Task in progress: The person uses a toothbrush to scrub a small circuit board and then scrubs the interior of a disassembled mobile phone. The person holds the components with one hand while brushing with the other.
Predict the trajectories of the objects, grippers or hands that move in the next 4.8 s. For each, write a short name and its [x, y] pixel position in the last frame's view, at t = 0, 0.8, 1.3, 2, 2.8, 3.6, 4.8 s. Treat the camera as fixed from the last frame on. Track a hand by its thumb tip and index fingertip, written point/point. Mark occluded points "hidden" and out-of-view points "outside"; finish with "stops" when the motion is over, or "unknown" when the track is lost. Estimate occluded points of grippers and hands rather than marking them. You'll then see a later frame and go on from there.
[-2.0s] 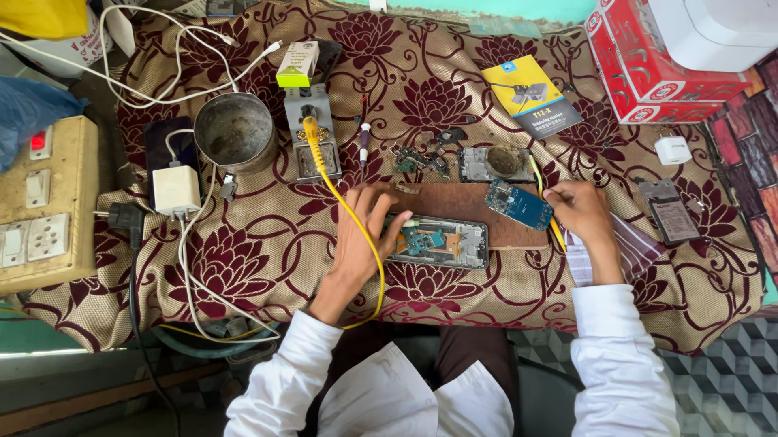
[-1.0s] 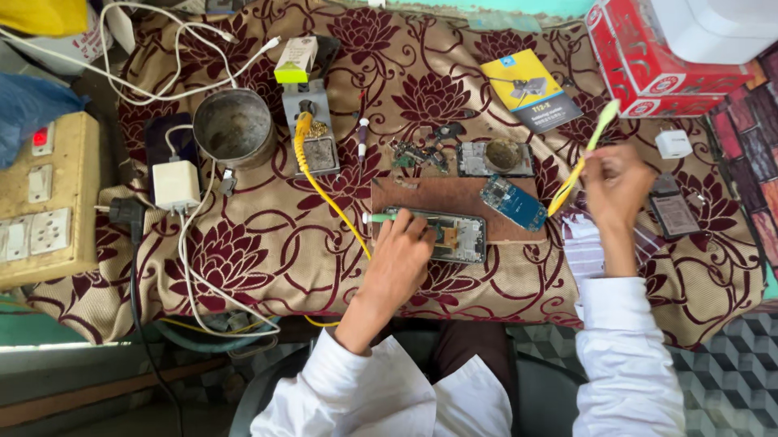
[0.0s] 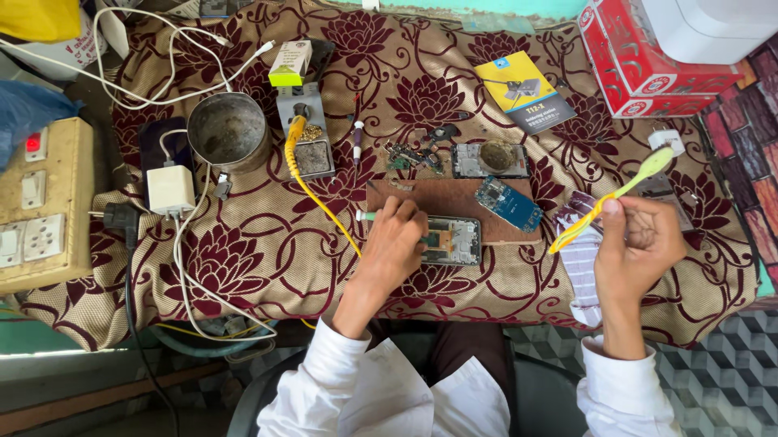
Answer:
yellow-green toothbrush: [610, 199] [569, 207] [516, 215] [536, 219] [516, 214] [501, 214] [518, 208]
small teal circuit board: [429, 238] [436, 205] [459, 213] [465, 214] [458, 214] [447, 211] [458, 269]
left hand: [418, 245]/[420, 230] [456, 221]/[449, 195] [498, 243]/[481, 236] [507, 244]/[487, 240] [490, 247]/[472, 241] [478, 241]/[461, 235] [480, 295]/[464, 291]
right hand: [613, 201]/[621, 206] [568, 209]/[563, 195] [530, 217]/[530, 210] [548, 215]/[550, 208] [527, 212]/[525, 206] [512, 215]/[510, 208] [525, 209]/[526, 205]

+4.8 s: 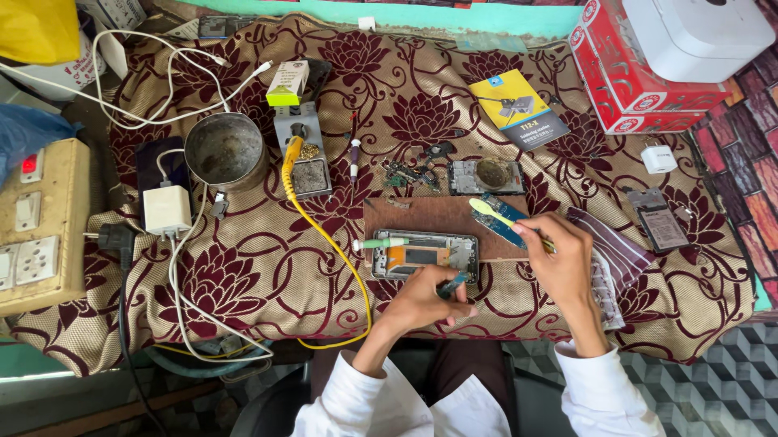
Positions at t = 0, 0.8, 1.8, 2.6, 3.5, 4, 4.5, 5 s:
yellow-green toothbrush: [512, 225] [508, 227] [483, 231] [483, 231] [482, 230] [488, 233] [480, 235] [476, 242]
small teal circuit board: [453, 286] [450, 254] [435, 231] stops
left hand: [476, 312]/[460, 309] [475, 280]/[463, 279] [469, 248]/[455, 249] [468, 256]/[454, 252] [466, 250]/[453, 247] stops
right hand: [519, 226]/[520, 222] [516, 229]/[517, 223] [496, 240]/[493, 232] [495, 239]/[489, 232] [493, 239]/[492, 233] [499, 239]/[496, 234] [492, 243]/[486, 238] [487, 248]/[481, 243]

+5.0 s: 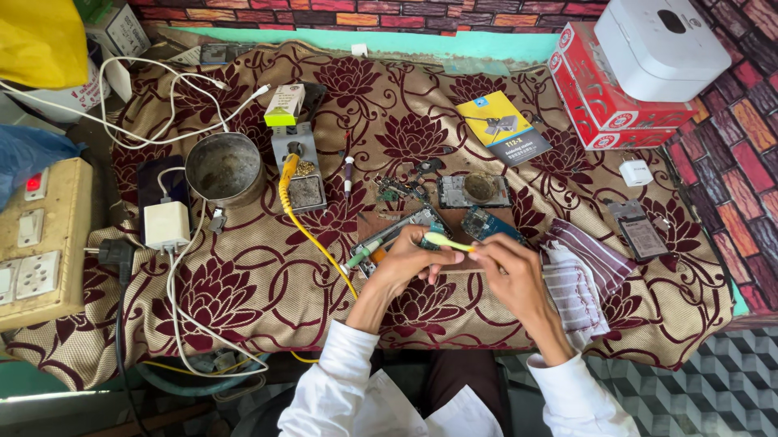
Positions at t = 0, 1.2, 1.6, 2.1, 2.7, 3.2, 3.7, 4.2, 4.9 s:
yellow-green toothbrush: [468, 249] [486, 232] [464, 239] [463, 235] [461, 237] [464, 233] [464, 236] [483, 229] [480, 237]
left hand: [459, 257]/[449, 253] [457, 257]/[442, 251] [422, 240]/[418, 218] [425, 245]/[417, 219] [433, 249]/[419, 206] [433, 251]/[422, 213] [443, 254]/[431, 219] [447, 251]/[435, 221] [447, 249]/[426, 219]
right hand: [478, 254]/[473, 250] [496, 237]/[493, 235] [472, 245]/[474, 241] [472, 242]/[473, 235] [470, 244]/[471, 238] [473, 242]/[476, 239] [470, 246]/[474, 246] [487, 239]/[489, 237] [483, 244]/[486, 241]

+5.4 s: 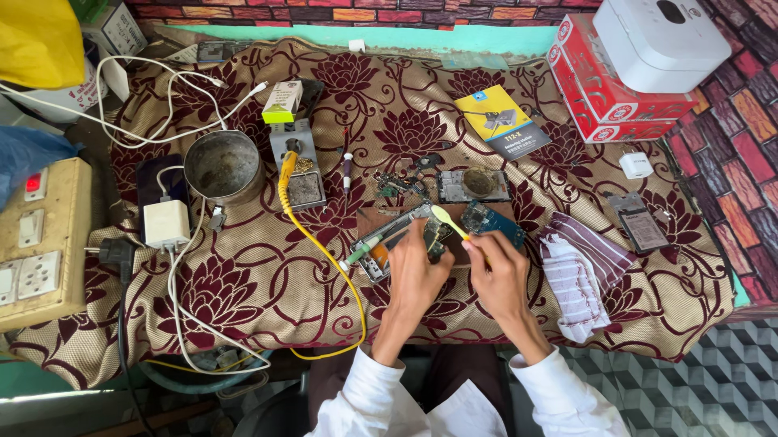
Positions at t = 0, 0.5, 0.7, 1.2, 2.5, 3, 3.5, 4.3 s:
yellow-green toothbrush: [463, 234] [471, 244] [467, 246] [463, 251] [453, 250] [448, 251] [446, 260] [445, 259]
left hand: [445, 251]/[429, 223] [443, 245]/[448, 240] [423, 241]/[444, 246] [420, 242]/[441, 249] [419, 224]/[454, 239] [415, 229]/[445, 236] [419, 229]/[448, 239] [413, 226]/[451, 243]
right hand: [469, 243]/[470, 238] [474, 250]/[477, 246] [473, 253]/[476, 249] [467, 261]/[468, 258] [453, 265]/[457, 264] [450, 268]/[454, 263] [447, 277]/[450, 276] [444, 275]/[448, 273]

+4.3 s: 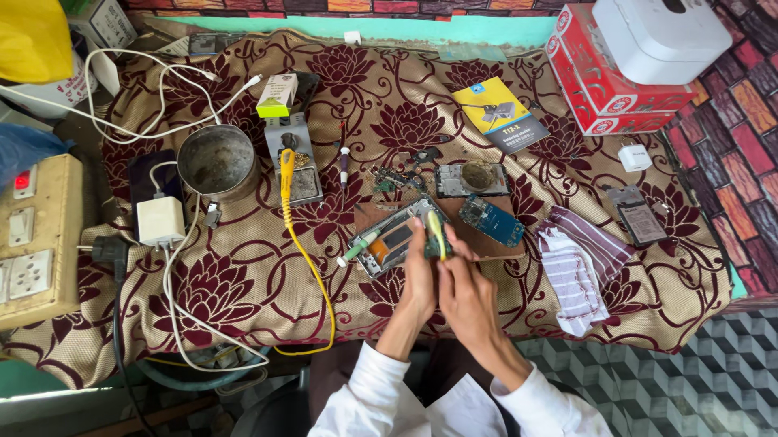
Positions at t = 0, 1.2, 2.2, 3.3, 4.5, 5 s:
yellow-green toothbrush: [442, 252] [434, 265] [441, 247] [473, 244] [423, 284] [423, 284]
small teal circuit board: [432, 240] [414, 225] [430, 238] [437, 235] [417, 221] [419, 223]
left hand: [410, 219]/[449, 236] [399, 214]/[433, 224] [414, 220]/[441, 235] [426, 215]/[456, 242] [381, 209]/[435, 228] [375, 211]/[429, 235]
right hand: [442, 269]/[446, 267] [434, 283]/[440, 286] [443, 262]/[445, 259] [471, 267]/[474, 270] [423, 305]/[428, 304] [425, 306]/[426, 301]

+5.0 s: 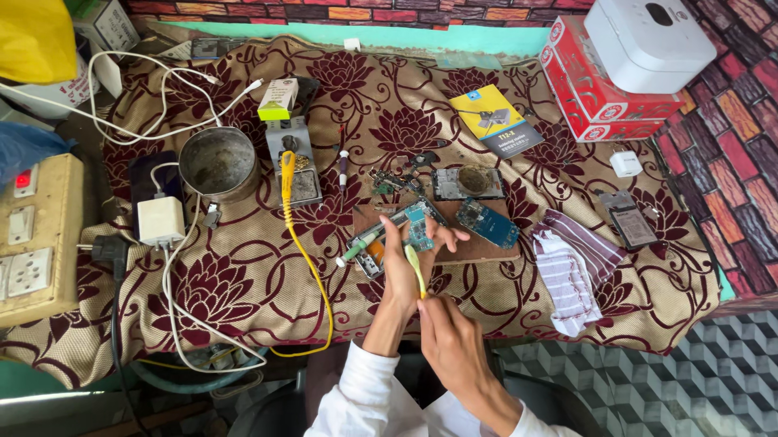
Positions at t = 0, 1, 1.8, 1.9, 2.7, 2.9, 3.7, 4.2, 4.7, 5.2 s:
yellow-green toothbrush: [422, 286] [433, 266] [415, 280] [414, 281] [415, 281] [430, 257] [433, 261] [436, 249] [437, 249] [429, 255]
small teal circuit board: [418, 227] [413, 238] [409, 230] [408, 233] [411, 231] [426, 241] [417, 233] [425, 238] [425, 238] [419, 238]
left hand: [375, 215]/[428, 238] [382, 226]/[437, 234] [379, 217]/[424, 234] [375, 220]/[419, 237] [382, 216]/[429, 239] [396, 221]/[439, 244] [387, 219]/[437, 239] [401, 222]/[440, 246] [403, 227]/[438, 254] [397, 219]/[433, 242]
right hand: [424, 309]/[425, 304] [434, 282]/[438, 284] [416, 302]/[419, 302] [416, 304]/[419, 305] [416, 302]/[418, 300] [431, 277]/[432, 275] [431, 281]/[432, 283] [436, 272]/[437, 270] [436, 272]/[437, 269] [430, 277]/[431, 277]

